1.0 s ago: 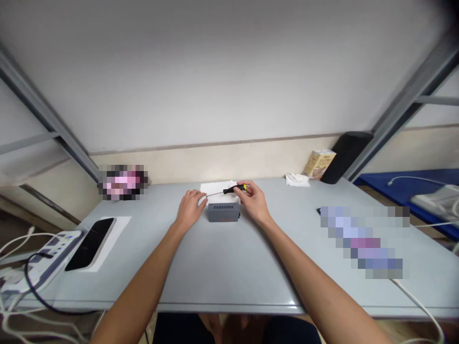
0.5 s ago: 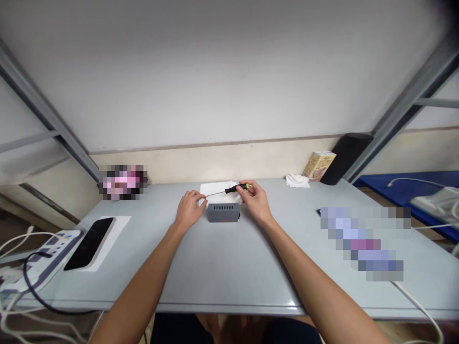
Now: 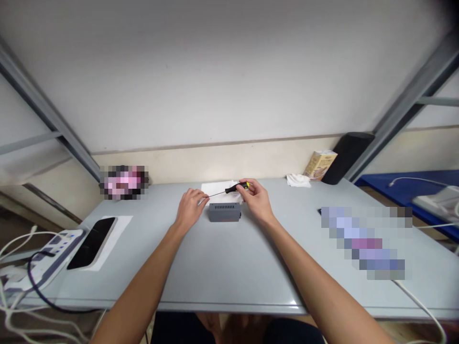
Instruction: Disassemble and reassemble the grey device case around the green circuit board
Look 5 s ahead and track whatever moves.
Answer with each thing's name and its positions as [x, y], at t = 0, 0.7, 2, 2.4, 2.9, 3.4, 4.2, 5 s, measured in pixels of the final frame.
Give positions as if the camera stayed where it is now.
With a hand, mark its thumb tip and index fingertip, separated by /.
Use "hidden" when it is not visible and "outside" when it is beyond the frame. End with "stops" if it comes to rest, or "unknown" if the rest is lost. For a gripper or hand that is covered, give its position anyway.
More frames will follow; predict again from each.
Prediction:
black and yellow screwdriver: [232, 188] [263, 183] [235, 191] [230, 192] [235, 188] [242, 188] stops
left hand: [208, 198]/[209, 198] [231, 207]/[235, 200] [207, 194]/[215, 187] [199, 199]/[203, 198] [200, 197]/[205, 196] [210, 196]/[214, 196] [215, 201]/[218, 201] [215, 201]/[218, 201]
right hand: [237, 186]/[240, 183] [273, 167]/[272, 168] [243, 182]/[241, 186] [235, 188]/[234, 188] [244, 182]/[241, 183] [253, 180]/[250, 181] stops

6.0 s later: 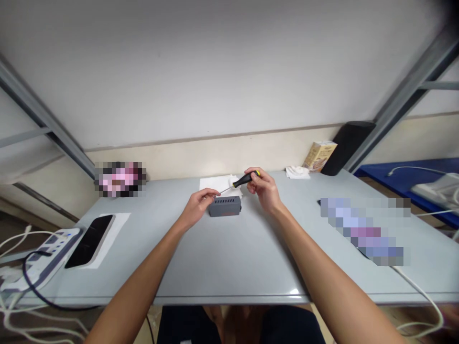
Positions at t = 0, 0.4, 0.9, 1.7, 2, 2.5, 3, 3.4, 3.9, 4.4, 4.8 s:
black and yellow screwdriver: [240, 182] [252, 176] [261, 180] [258, 179] [259, 180] [258, 179] [258, 179] [252, 178] [244, 181] [245, 178] [262, 181]
left hand: [214, 198]/[220, 197] [212, 199]/[220, 198] [210, 194]/[215, 195] [201, 218]/[204, 219] [203, 209]/[203, 212] [215, 200]/[212, 201] [215, 201]/[212, 201] [213, 193]/[215, 197] [214, 200]/[217, 202] [208, 191]/[209, 195] [205, 194]/[206, 197]
right hand: [251, 174]/[247, 174] [266, 164]/[262, 171] [273, 162]/[269, 173] [269, 165]/[266, 174] [270, 165]/[267, 174] [269, 164]/[265, 173] [269, 163]/[265, 173] [262, 163]/[258, 173] [254, 167]/[249, 175] [256, 165]/[250, 173] [271, 161]/[267, 173]

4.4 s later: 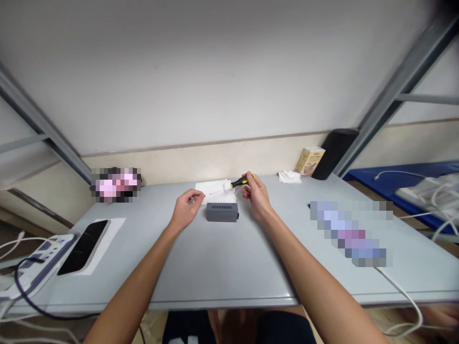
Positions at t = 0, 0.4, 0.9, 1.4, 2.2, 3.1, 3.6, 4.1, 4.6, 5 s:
black and yellow screwdriver: [237, 183] [254, 186] [254, 185] [252, 185] [250, 183] [246, 183] [248, 185] [257, 189] [246, 203] [239, 209]
left hand: [202, 196]/[203, 200] [200, 199]/[201, 201] [216, 207]/[221, 201] [215, 211]/[220, 205] [227, 212]/[230, 205] [199, 195]/[201, 196] [200, 197]/[204, 197] [213, 205]/[216, 208] [214, 209]/[219, 209] [213, 209]/[219, 211]
right hand: [247, 172]/[242, 178] [261, 167]/[258, 178] [263, 168]/[259, 179] [261, 167]/[258, 178] [258, 166]/[256, 173] [257, 165]/[254, 175] [258, 167]/[254, 178] [267, 168]/[263, 182] [234, 196]/[238, 202] [229, 202]/[229, 208]

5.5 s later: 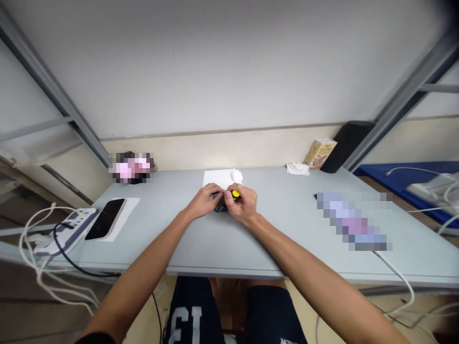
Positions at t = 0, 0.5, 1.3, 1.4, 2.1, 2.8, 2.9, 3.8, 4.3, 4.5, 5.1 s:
black and yellow screwdriver: [235, 195] [251, 185] [251, 186] [251, 185] [253, 184] [257, 187] [257, 187] [256, 186] [249, 181] [247, 179] [247, 177]
left hand: [221, 195]/[226, 197] [222, 195]/[226, 197] [222, 195]/[226, 197] [221, 195]/[226, 197] [234, 209]/[242, 196] [232, 205]/[234, 190] [231, 205]/[233, 191] [232, 205]/[235, 198] [227, 195]/[230, 194] [222, 192]/[224, 194] [205, 183]/[206, 184]
right hand: [227, 191]/[226, 195] [243, 179]/[247, 188] [243, 179]/[246, 188] [243, 179]/[247, 188] [246, 178]/[249, 187] [255, 177]/[257, 185] [257, 176]/[258, 183] [260, 171]/[261, 182] [258, 165]/[258, 175] stops

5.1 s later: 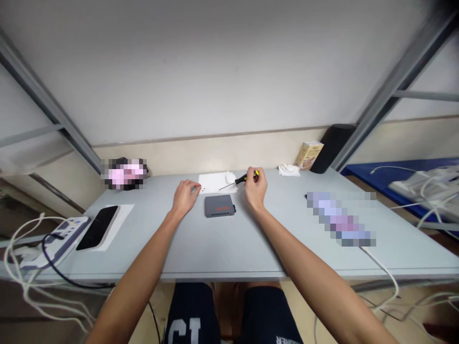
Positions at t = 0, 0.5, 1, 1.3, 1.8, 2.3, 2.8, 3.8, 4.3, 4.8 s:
black and yellow screwdriver: [241, 180] [255, 180] [244, 194] [244, 195] [241, 196] [254, 170] [249, 176] [247, 176] [247, 176] [230, 172]
left hand: [200, 187]/[202, 188] [206, 186]/[208, 183] [226, 216]/[235, 202] [227, 216]/[234, 205] [227, 216]/[234, 203] [220, 193]/[223, 198] [225, 203]/[227, 199] [224, 200]/[227, 198] [224, 201]/[227, 199] [224, 201]/[224, 201]
right hand: [251, 167]/[249, 175] [266, 163]/[264, 175] [236, 189]/[246, 197] [234, 190]/[243, 199] [234, 190]/[243, 200] [270, 152]/[262, 162] [260, 157]/[252, 167] [257, 158]/[251, 167] [255, 159]/[250, 167] [233, 161]/[225, 156]

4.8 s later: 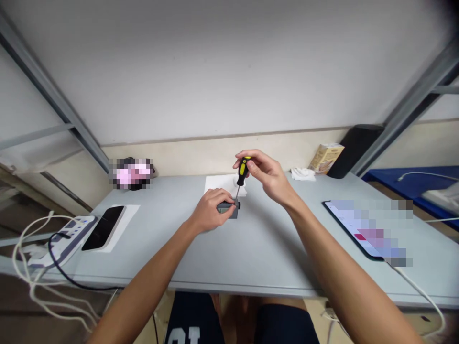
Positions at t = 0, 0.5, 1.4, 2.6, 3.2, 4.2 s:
black and yellow screwdriver: [242, 176] [250, 175] [250, 171] [263, 169] [251, 201] [276, 180]
grey device case: [227, 208] [226, 208] [227, 209] [224, 209] [233, 210] [241, 213]
left hand: [233, 206]/[232, 206] [234, 204]/[234, 205] [234, 202]/[234, 202] [207, 184]/[210, 187] [233, 214]/[239, 205] [244, 224]/[248, 202]
right hand: [246, 163]/[236, 158] [251, 167]/[251, 160] [255, 165]/[256, 153] [267, 160]/[271, 152] [242, 185]/[243, 187] [273, 170]/[275, 172]

